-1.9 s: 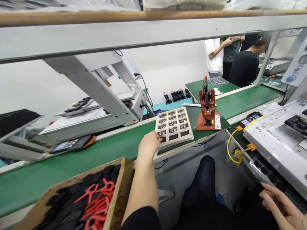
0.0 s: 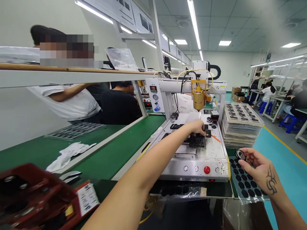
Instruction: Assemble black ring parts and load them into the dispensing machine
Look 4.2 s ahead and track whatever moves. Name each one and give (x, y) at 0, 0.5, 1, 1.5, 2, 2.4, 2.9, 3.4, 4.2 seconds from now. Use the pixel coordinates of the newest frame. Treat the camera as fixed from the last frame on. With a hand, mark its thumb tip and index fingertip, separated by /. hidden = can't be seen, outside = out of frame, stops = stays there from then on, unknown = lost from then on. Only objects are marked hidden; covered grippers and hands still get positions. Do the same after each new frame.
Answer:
black ring part: (241, 155) (222, 137) (204, 131) (205, 132) (199, 130) stops
black ring part: (205, 132) (202, 124) (183, 132) (172, 153) (181, 203) (181, 211) (180, 211) (185, 200) (176, 212)
black round cap: hidden hidden hidden hidden hidden hidden hidden (203, 198) (195, 209)
left hand: (206, 132)/(204, 130) (205, 128)/(203, 124) (186, 138)/(185, 131) (175, 161)/(175, 149) (181, 212)/(183, 198) (182, 224)/(187, 209) (181, 224)/(184, 210) (189, 210)/(189, 199) (176, 211)/(182, 202)
right hand: (238, 160)/(239, 152) (219, 139)/(221, 135) (203, 134)/(204, 133) (205, 130)/(206, 131) (221, 171)/(228, 171) (192, 197)/(188, 196) (191, 203)/(186, 202) (204, 203)/(203, 204) (195, 203)/(199, 209)

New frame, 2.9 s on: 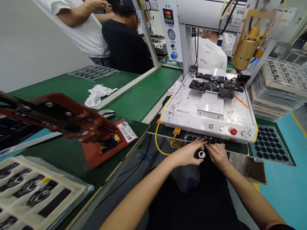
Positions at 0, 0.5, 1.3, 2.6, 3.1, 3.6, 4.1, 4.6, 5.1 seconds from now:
black ring part: (201, 154) (206, 148) (206, 156) (207, 160) (208, 160) (208, 158) (205, 154) (204, 155) (204, 157)
black round cap: hidden (220, 150) (219, 156) (207, 160) (208, 160) (208, 157) (205, 154) (205, 154) (204, 156)
left hand: (201, 161)/(204, 154) (207, 154)/(208, 147) (205, 155)/(207, 149) (205, 160)/(209, 151) (207, 160)/(210, 152) (207, 164)/(210, 151) (204, 158)/(203, 151) (207, 159)/(205, 157) (205, 161)/(205, 160)
right hand: (208, 150)/(203, 148) (222, 153)/(220, 153) (220, 153)/(221, 157) (211, 158)/(215, 164) (212, 158)/(215, 164) (210, 159)/(212, 158) (208, 154)/(209, 154) (206, 157)/(206, 154) (206, 157)/(207, 157)

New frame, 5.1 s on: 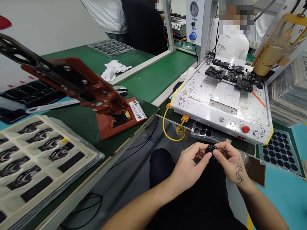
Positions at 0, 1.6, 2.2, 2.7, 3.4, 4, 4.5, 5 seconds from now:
black ring part: (256, 79) (256, 79) (256, 79) (256, 79) (256, 79) (256, 79) (249, 89) (254, 84)
black ring part: (211, 149) (209, 148) outside outside hidden hidden hidden hidden
black ring part: (59, 153) (59, 153) (59, 153) (53, 153) (202, 139) (262, 121) outside (303, 102)
black round cap: (211, 148) (209, 147) outside outside hidden hidden hidden hidden
left hand: (211, 153)/(211, 152) (209, 153)/(209, 153) outside (41, 152)/(35, 157) (193, 138)/(204, 137) (239, 114)/(248, 101) (252, 87)/(249, 84) (259, 84)/(255, 80)
right hand: (213, 149)/(213, 149) (211, 150)/(210, 149) (209, 148)/(208, 143) unknown

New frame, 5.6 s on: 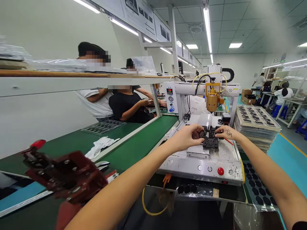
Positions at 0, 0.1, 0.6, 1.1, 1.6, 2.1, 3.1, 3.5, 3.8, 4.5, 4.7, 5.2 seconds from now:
black ring part: (201, 134) (197, 137) (191, 157) (188, 203) (191, 202) (189, 203) (191, 205) (191, 209) stops
black round cap: hidden hidden hidden hidden hidden hidden (207, 198) (208, 204) (208, 210) (205, 210) (206, 210) (202, 210)
left hand: (203, 141)/(204, 134) (200, 144)/(200, 136) (191, 165)/(193, 154) (188, 211)/(191, 197) (191, 215)/(195, 201) (188, 215)/(193, 202) (195, 215)/(192, 198) (188, 206)/(194, 199) (188, 209)/(195, 201) stops
right hand: (215, 136)/(215, 135) (214, 135)/(215, 135) (221, 135)/(221, 133) (221, 185)/(221, 187) (198, 194)/(195, 191) (199, 208)/(194, 211) (207, 195)/(210, 196) (209, 198)/(213, 206) (209, 203)/(215, 213) (207, 203)/(210, 212) (208, 204)/(210, 212) (204, 203)/(208, 213)

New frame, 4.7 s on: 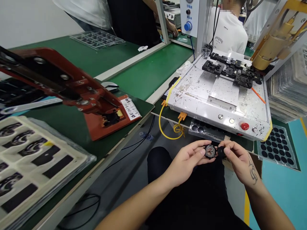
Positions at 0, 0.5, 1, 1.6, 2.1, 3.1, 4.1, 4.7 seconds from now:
black round cap: (221, 152) (219, 151) (216, 152) (211, 152) (211, 152) (211, 147) stops
left hand: (208, 149)/(212, 143) (208, 150)/(212, 143) (209, 150)/(212, 143) (210, 151)/(214, 143) (210, 152)/(215, 144) (208, 152)/(209, 134) (208, 154)/(209, 152) (208, 151)/(208, 152)
right hand: (225, 149)/(225, 155) (222, 148)/(223, 155) (220, 149)/(222, 156) (216, 151)/(218, 157) (216, 150)/(218, 156) (213, 150)/(212, 149) stops

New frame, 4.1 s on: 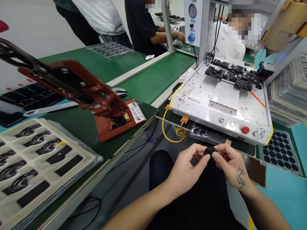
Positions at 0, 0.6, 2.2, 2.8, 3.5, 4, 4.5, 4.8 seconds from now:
black ring part: (210, 152) (210, 151) outside hidden hidden hidden hidden hidden
black ring part: (255, 78) (255, 78) (255, 78) (255, 78) (253, 88) (252, 87) (259, 72) (245, 84)
black ring part: (48, 146) (48, 146) (19, 156) (214, 131) (306, 121) (295, 105) (250, 88) (249, 87)
black round cap: (210, 151) (210, 150) outside hidden hidden hidden hidden hidden
left hand: (209, 156)/(209, 155) (208, 154)/(208, 154) (32, 157)/(32, 157) (208, 135)/(216, 133) (249, 92)/(246, 87) (253, 90)/(249, 87) (255, 82)/(256, 74) (239, 94)/(244, 84)
right hand: (212, 152)/(212, 153) (212, 151)/(211, 153) (202, 153)/(199, 152) (208, 141)/(209, 127) (299, 124)/(297, 117) (291, 107)/(288, 105) (247, 92)/(248, 89) (245, 90)/(245, 92)

